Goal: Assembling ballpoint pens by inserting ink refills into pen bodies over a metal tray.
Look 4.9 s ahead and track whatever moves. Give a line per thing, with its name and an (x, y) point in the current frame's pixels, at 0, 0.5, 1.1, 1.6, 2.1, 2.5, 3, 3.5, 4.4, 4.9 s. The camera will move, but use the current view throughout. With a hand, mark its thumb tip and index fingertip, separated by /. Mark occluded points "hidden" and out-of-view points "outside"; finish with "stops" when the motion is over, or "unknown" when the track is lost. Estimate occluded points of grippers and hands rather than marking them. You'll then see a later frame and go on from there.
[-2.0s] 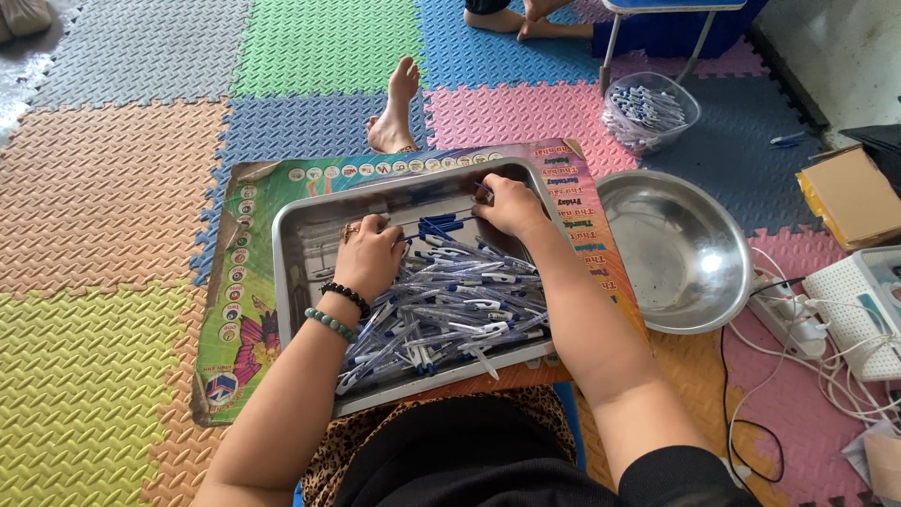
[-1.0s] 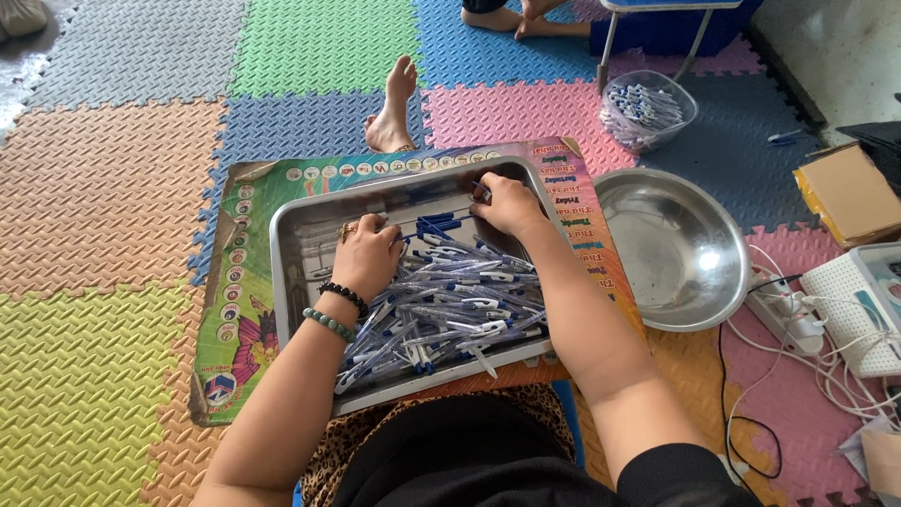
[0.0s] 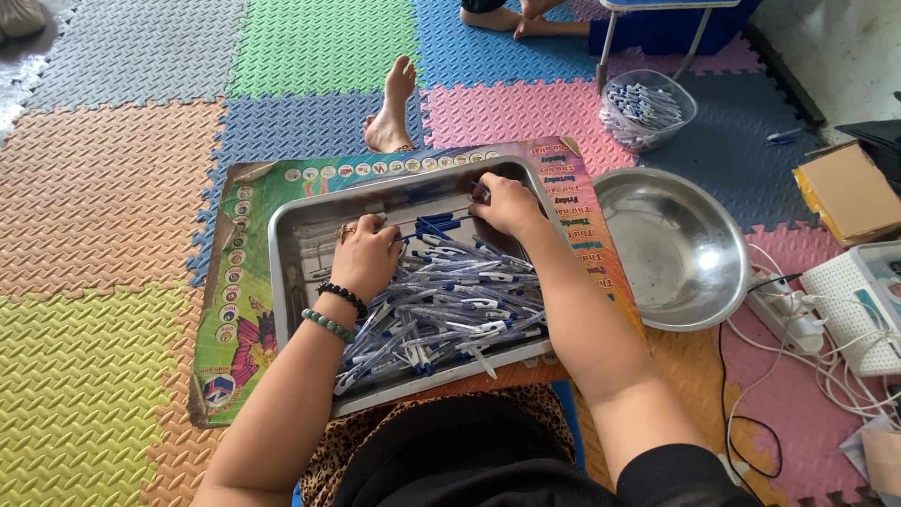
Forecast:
long blue ink refill: hidden hidden hidden hidden (464, 195) (456, 191) (444, 186) (429, 179) (446, 169) (447, 180)
left hand: (399, 246)/(397, 233) (399, 246)/(396, 233) (399, 245)/(397, 233) (397, 243)/(394, 229) (370, 230)/(385, 213) (370, 232)/(374, 220) (386, 234)/(385, 226) (415, 220)/(405, 180) (414, 219)/(407, 188) (420, 227)/(408, 188)
right hand: (471, 208)/(477, 198) (471, 208)/(477, 198) (470, 207)/(477, 197) (472, 204)/(478, 195) (462, 212)/(462, 208) (450, 219)/(449, 214) (447, 231)/(452, 223) (408, 198)/(408, 190) (414, 198)/(418, 193) (419, 205)/(424, 194)

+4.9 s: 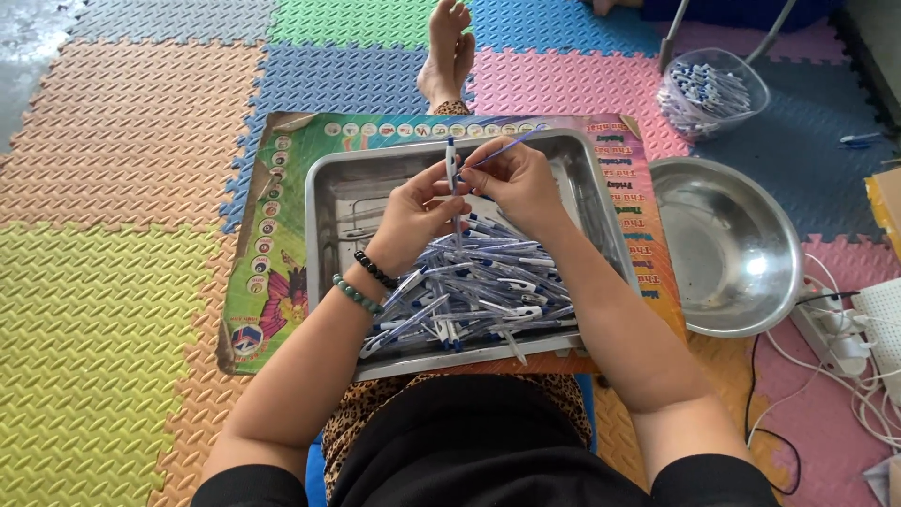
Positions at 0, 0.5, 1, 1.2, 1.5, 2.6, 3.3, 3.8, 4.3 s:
long blue ink refill: (497, 152) (501, 163) (496, 181) (536, 142) (534, 147) (512, 156) (597, 129) stops
clear pen with white clip: (453, 189) (454, 185) (452, 192) (465, 205) (472, 213) (437, 222) (414, 197) (385, 208) hidden
thin pen ink refill: hidden hidden hidden hidden hidden hidden (517, 149) (548, 142) (519, 146)
left hand: (460, 200)/(453, 157) (462, 195)/(452, 151) (462, 195)/(450, 156) (472, 208)/(466, 168) (477, 224)/(480, 183) (445, 191)/(456, 181) (421, 174)/(434, 171) (362, 200)/(354, 197) (440, 196)/(442, 181)
right hand: (463, 176)/(470, 165) (458, 180)/(465, 170) (456, 182)/(458, 175) (488, 152)/(482, 145) (480, 150)/(484, 163) (467, 160)/(458, 178) (570, 114)/(550, 124) (567, 107)/(550, 116) (561, 101)/(536, 109)

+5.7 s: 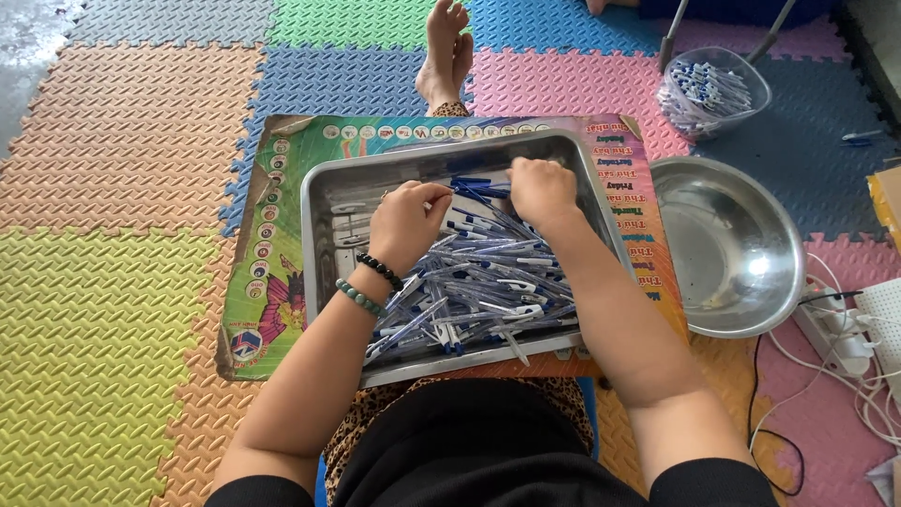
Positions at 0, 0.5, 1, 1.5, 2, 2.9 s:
long blue ink refill: hidden (483, 165) (521, 119) (523, 153) (526, 194) (581, 297)
left hand: (447, 200)/(449, 195) (450, 200)/(454, 191) (461, 232)/(462, 229) (416, 297)/(407, 284) (412, 287)/(415, 268) (403, 319)/(412, 301)
right hand: (508, 172)/(518, 185) (459, 183)/(464, 182) (518, 124)/(527, 137) (521, 117)/(513, 127) (511, 229)/(504, 225) (558, 315)/(553, 314)

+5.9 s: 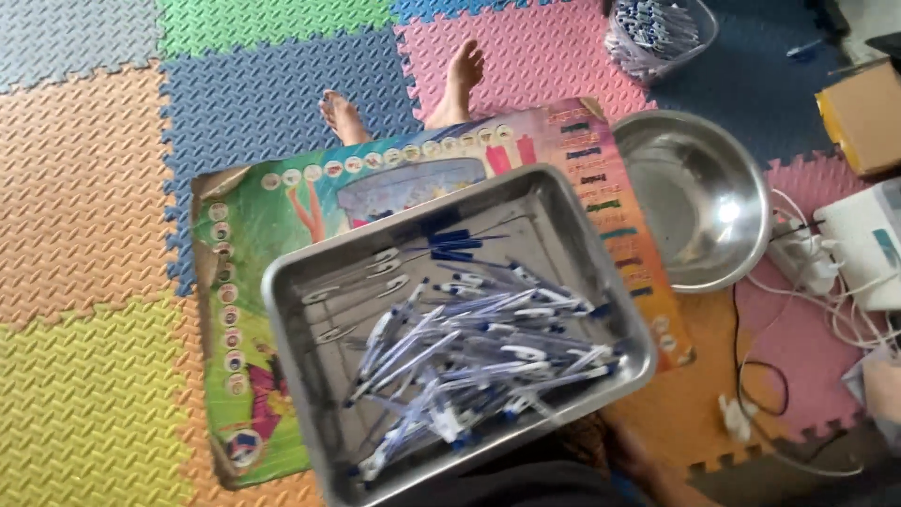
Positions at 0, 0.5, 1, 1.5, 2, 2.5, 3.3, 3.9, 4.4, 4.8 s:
rectangular metal tray: (453, 335) (453, 335) (453, 335) (457, 351) (469, 357) stops
long blue ink refill: hidden hidden hidden (699, 294) (716, 282) (538, 298) (537, 310) (525, 225) (501, 223) (501, 258)
clear pen with white clip: hidden hidden hidden (267, 376) (361, 351) (471, 322) (468, 311) (467, 318) (466, 322) (444, 311)
blue pen plunger: hidden hidden hidden hidden hidden hidden hidden hidden (461, 256) (419, 254)
right hand: (595, 411)/(570, 414) (607, 426)/(593, 428) (746, 338)/(735, 343) (665, 314)/(652, 326) (675, 302)/(663, 292) (481, 321)/(494, 307) (472, 318)/(490, 315) (481, 253)/(476, 236) (456, 239)/(457, 247) (452, 291)/(459, 278)

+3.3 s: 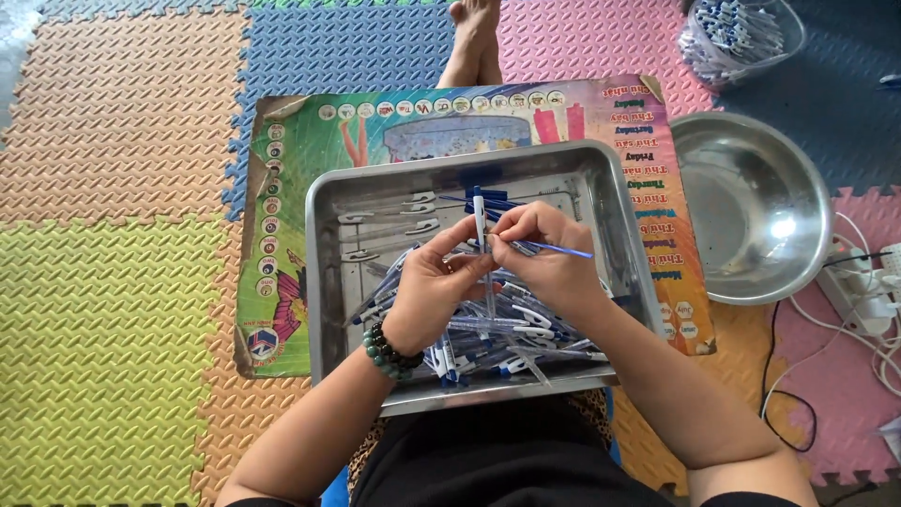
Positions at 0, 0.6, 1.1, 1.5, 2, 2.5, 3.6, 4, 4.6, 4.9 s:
long blue ink refill: (549, 248) (552, 164) (531, 167) (523, 191) (517, 202) (512, 208) (534, 167) (541, 170) (577, 151) (510, 175)
clear pen with white clip: (484, 251) (482, 255) (481, 257) (462, 241) (458, 239) (459, 240) (481, 266) (484, 268) (489, 290) (475, 277)
blue pen plunger: hidden hidden (487, 193) (449, 182) (444, 183) (442, 185) (484, 205) (490, 202) (520, 174) (492, 208)
left hand: (488, 264)/(476, 221) (487, 256)/(482, 215) (484, 256)/(485, 216) (469, 246)/(451, 187) (466, 248)/(444, 183) (468, 247)/(440, 182) (483, 269)/(484, 215) (487, 271)/(487, 214) (493, 291)/(502, 238) (479, 272)/(476, 210)
right hand: (486, 245)/(504, 244) (506, 183)/(505, 169) (485, 173)/(485, 185) (472, 214)/(481, 205) (465, 229)/(472, 219) (461, 226)/(470, 221) (479, 186)/(481, 202) (490, 180)/(485, 193) (536, 142)/(520, 151) (504, 206)/(504, 207)

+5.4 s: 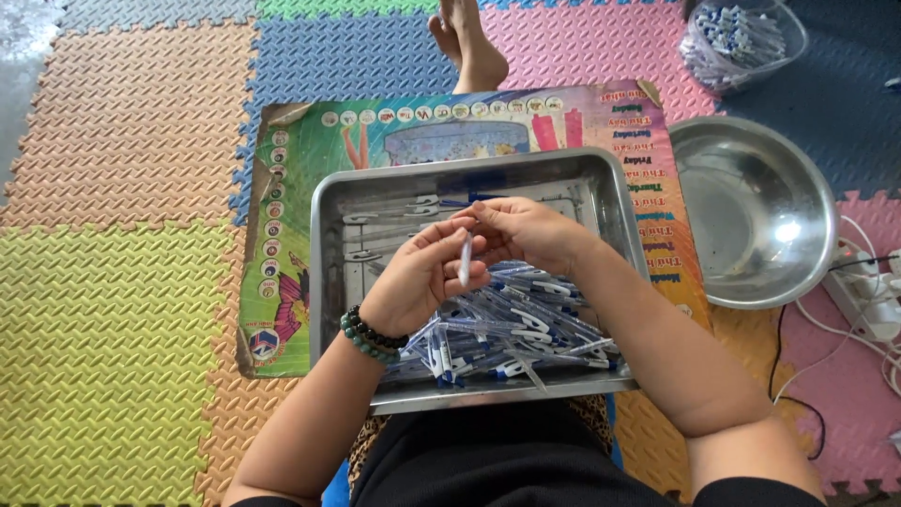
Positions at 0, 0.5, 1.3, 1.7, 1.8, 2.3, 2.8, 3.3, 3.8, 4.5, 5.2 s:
long blue ink refill: (504, 184) (493, 193) (476, 182) (480, 181) (495, 166) (549, 151) (534, 178) (523, 198) (521, 214) (519, 215) (534, 212)
clear pen with white clip: (466, 258) (459, 280) (447, 234) (403, 209) (394, 211) (382, 209) stops
thin pen ink refill: hidden hidden (485, 241) (492, 239) (508, 231) (513, 226) (513, 226) hidden hidden hidden hidden
left hand: (459, 233)/(469, 223) (462, 239)/(474, 224) (446, 226)/(470, 217) (418, 216)/(445, 200) (401, 201)/(425, 183) (379, 218)/(370, 202) (398, 261)/(395, 254) (456, 233)/(458, 201) stops
right hand: (476, 205)/(458, 221) (492, 192)/(479, 189) (481, 201)/(477, 214) (480, 204)/(477, 207) (497, 195)/(495, 191) (558, 171)/(559, 168) (506, 187)/(511, 177) (483, 209)/(490, 199) (469, 229)/(481, 216) (466, 226)/(478, 219) (478, 215)/(487, 202)

